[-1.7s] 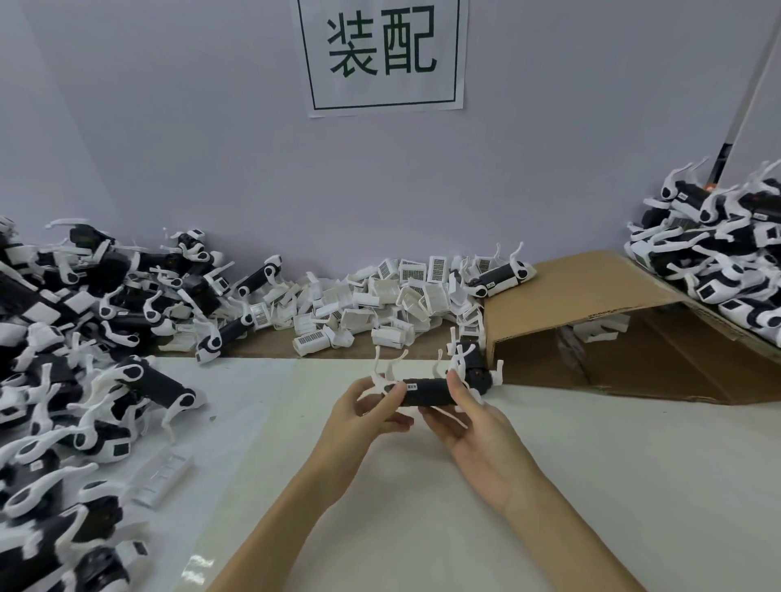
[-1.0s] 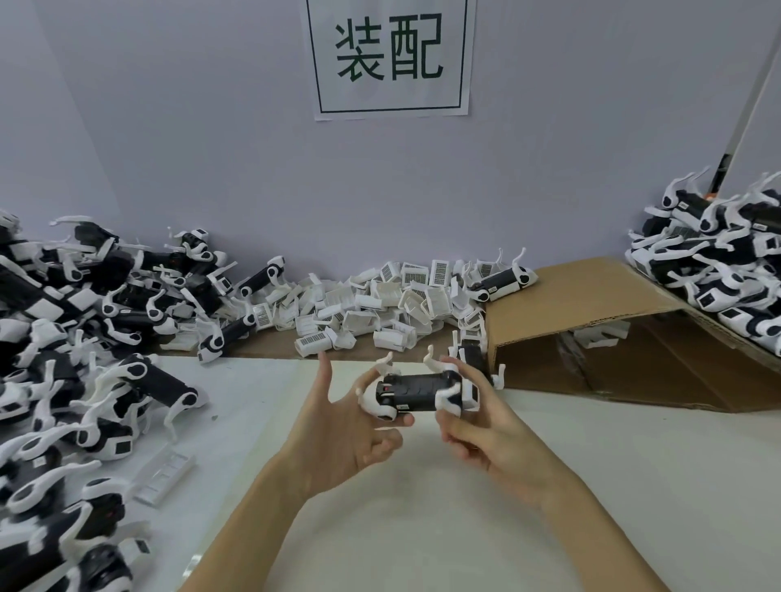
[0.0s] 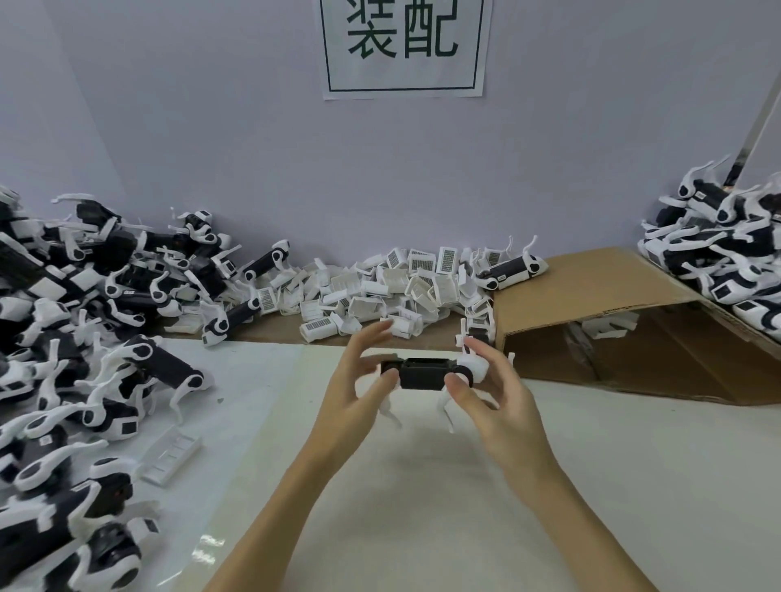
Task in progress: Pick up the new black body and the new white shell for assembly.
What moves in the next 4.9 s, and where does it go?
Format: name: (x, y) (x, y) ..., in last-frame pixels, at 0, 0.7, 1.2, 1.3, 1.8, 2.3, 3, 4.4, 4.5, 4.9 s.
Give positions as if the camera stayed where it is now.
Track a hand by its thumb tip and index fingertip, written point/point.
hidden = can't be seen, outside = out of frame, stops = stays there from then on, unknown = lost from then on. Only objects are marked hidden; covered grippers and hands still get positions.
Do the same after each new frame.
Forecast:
black and white robot dog body: (427, 372) (422, 365) (445, 382) (441, 390) (428, 382) (425, 387) (371, 352) (392, 371) (412, 383) (443, 411)
white vented plastic shell: (399, 327) (399, 327) (399, 327) (399, 327) (399, 327) (399, 327) (399, 327) (470, 373) (479, 365) (492, 377)
left hand: (391, 369)/(395, 323) (424, 384)/(425, 355) (406, 359)/(417, 357) (413, 366)/(414, 377) (424, 391)/(408, 350) (415, 413)/(416, 347) (352, 343)/(358, 353) (383, 356)/(374, 357) (390, 356)/(391, 362) (418, 378)/(427, 384)
right hand: (450, 377)/(464, 338) (418, 401)/(427, 372) (450, 404)/(465, 381) (442, 410)/(458, 386) (430, 413)/(453, 358) (432, 424)/(444, 358) (447, 369)/(425, 369) (476, 371)/(468, 331) (484, 363)/(471, 332) (486, 353)/(478, 339)

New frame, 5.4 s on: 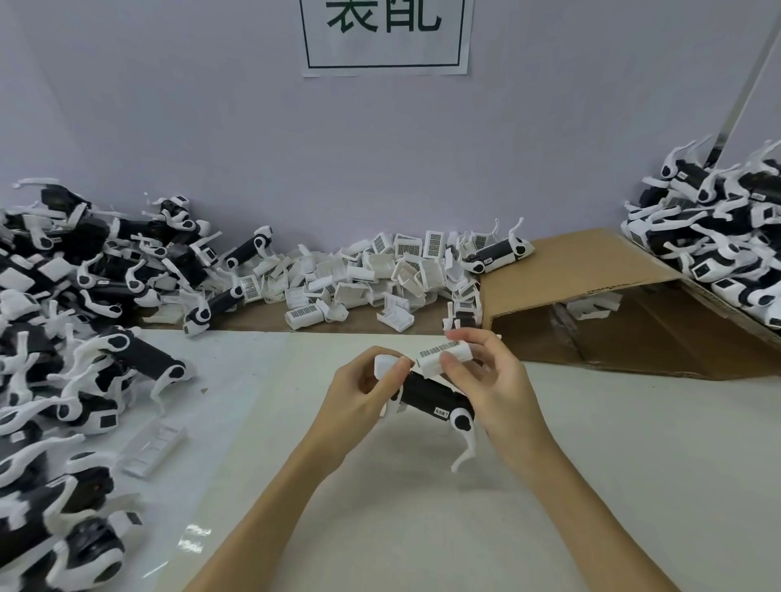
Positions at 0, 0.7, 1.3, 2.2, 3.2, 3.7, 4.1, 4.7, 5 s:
black and white robot dog body: (426, 394) (413, 388) (413, 383) (411, 384) (408, 366) (402, 375) (407, 375) (412, 378) (419, 375)
white vented plastic shell: (444, 356) (416, 366) (415, 367) (412, 370) (406, 382) (405, 381) (415, 381) (416, 374) (423, 367)
left hand: (404, 357)/(411, 368) (394, 344)/(402, 362) (388, 341)/(394, 360) (393, 338)/(395, 359) (410, 376)/(401, 339) (395, 352)/(397, 344) (405, 361)/(405, 350) (397, 351)/(384, 347) (382, 347)/(387, 344)
right hand: (442, 355)/(445, 336) (409, 403)/(409, 353) (409, 399)/(421, 338) (405, 407)/(407, 344) (414, 384)/(422, 352) (417, 384)/(415, 366) (405, 397)/(413, 370) (408, 393)/(418, 364) (428, 370)/(421, 364)

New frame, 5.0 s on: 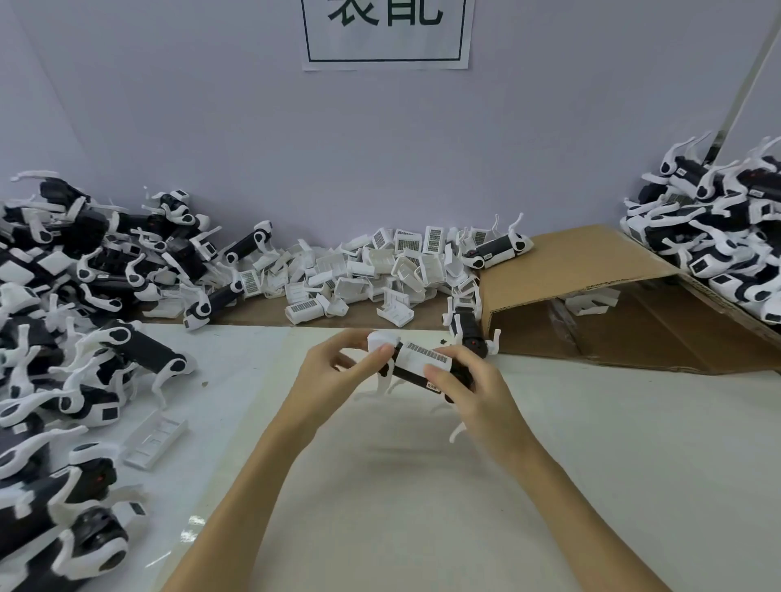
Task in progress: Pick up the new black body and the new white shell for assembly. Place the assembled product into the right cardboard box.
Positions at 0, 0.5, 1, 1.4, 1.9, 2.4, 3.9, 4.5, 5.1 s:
black robot dog with white legs: (469, 332) (469, 332) (469, 332) (469, 332) (469, 332) (469, 332) (673, 205) (573, 231) (573, 231)
black and white robot dog body: (149, 350) (149, 350) (149, 350) (149, 350) (149, 350) (149, 350) (149, 350) (149, 350) (163, 319)
left hand: (383, 341)/(388, 338) (403, 344)/(407, 357) (408, 346)/(407, 361) (395, 342)/(393, 340) (353, 324)/(373, 334) (351, 337)/(388, 371) (370, 354)/(385, 386) (254, 343)/(227, 318) (213, 344)/(212, 325)
right hand: (429, 363)/(421, 357) (417, 389)/(424, 354) (437, 388)/(431, 344) (415, 383)/(428, 342) (441, 348)/(430, 376) (550, 243)/(531, 252) (634, 252)/(623, 225) (431, 379)/(409, 376) (431, 375)/(409, 373)

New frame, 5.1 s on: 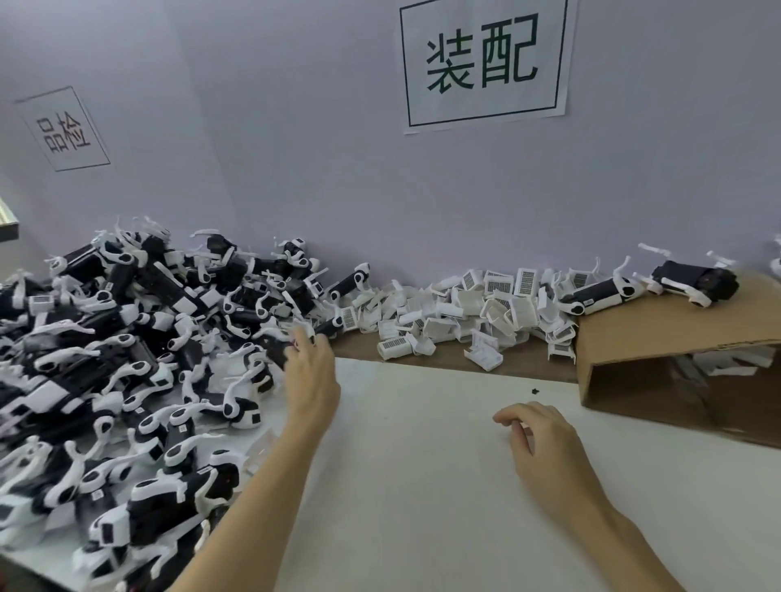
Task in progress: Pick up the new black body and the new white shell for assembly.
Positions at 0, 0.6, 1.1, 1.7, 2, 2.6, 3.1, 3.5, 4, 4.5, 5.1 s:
black and white robot dog body: (281, 350) (341, 356) (542, 404) (521, 405) (515, 400) (538, 414) (514, 405) (530, 410) (526, 408) (483, 416) (464, 412)
left hand: (316, 374)/(317, 357) (377, 382)/(368, 369) (526, 403)/(525, 409) (498, 386)/(506, 386) (491, 390)/(494, 387) (466, 378)/(485, 358) (484, 383)/(497, 392) (535, 428)/(508, 373) (483, 383)/(494, 371) (420, 353)/(460, 385) (386, 355)/(451, 377)
right hand: (520, 428)/(495, 422) (538, 430)/(508, 428) (553, 386)/(520, 386) (546, 392)/(529, 396) (537, 397)/(527, 392) (566, 390)/(552, 406) (528, 410)/(529, 379) (528, 432)/(522, 389) (524, 428)/(536, 387) (481, 458)/(507, 397) (475, 445)/(504, 387)

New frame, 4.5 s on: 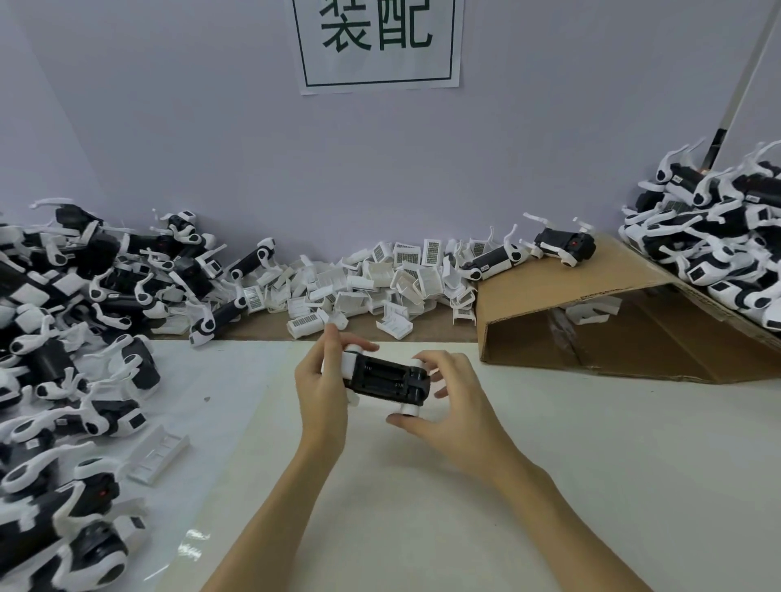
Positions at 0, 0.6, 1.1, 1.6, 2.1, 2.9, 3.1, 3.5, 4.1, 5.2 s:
black and white robot dog body: (386, 378) (371, 377) (336, 366) (332, 364) (353, 370) (402, 398) (408, 400) (411, 402) (403, 400) (426, 386)
white vented plastic shell: (395, 325) (395, 325) (395, 325) (392, 337) (435, 376) (464, 375) (459, 371) (435, 378) (399, 383) (434, 371)
left hand: (325, 325)/(367, 353) (290, 331)/(359, 346) (279, 355)/(316, 362) (275, 356)/(316, 357) (297, 350)/(338, 362) (353, 345)/(387, 375) (359, 347)/(392, 377) (366, 347)/(396, 377) (354, 347)/(390, 373) (409, 350)/(409, 378)
right hand: (390, 421)/(413, 360) (384, 409)/(409, 350) (385, 351)/(386, 337) (401, 344)/(403, 345) (439, 374)/(457, 365) (440, 378)/(451, 372) (444, 370)/(456, 375) (437, 381)/(424, 370) (411, 383)/(396, 358) (417, 400)/(428, 363)

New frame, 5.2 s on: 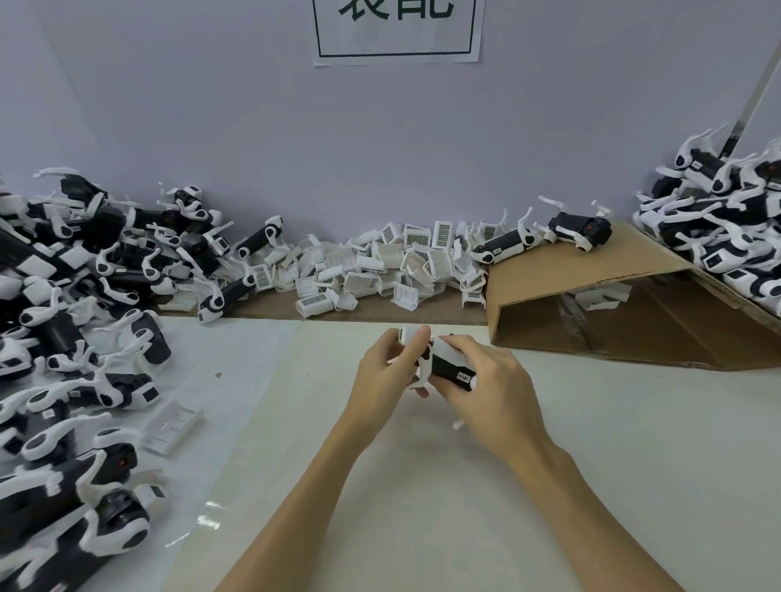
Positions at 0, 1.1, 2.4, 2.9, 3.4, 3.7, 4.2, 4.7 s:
black and white robot dog body: (442, 366) (435, 362) (439, 353) (434, 352) (438, 354) (438, 357) (421, 357) (402, 372)
white vented plastic shell: (449, 352) (444, 350) (442, 363) (438, 360) (443, 360) (444, 365) (429, 355) (407, 361)
left hand: (426, 329)/(424, 358) (422, 325)/(416, 350) (429, 360)/(421, 331) (424, 340)/(421, 326) (439, 344)/(425, 334) (439, 348)/(432, 333) (412, 322)/(391, 329) (386, 311)/(376, 355)
right hand: (431, 379)/(443, 343) (432, 380)/(436, 329) (447, 370)/(443, 343) (448, 358)/(442, 347) (442, 353)/(446, 353) (428, 372)/(442, 366) (424, 376)/(434, 349) (401, 390)/(416, 348)

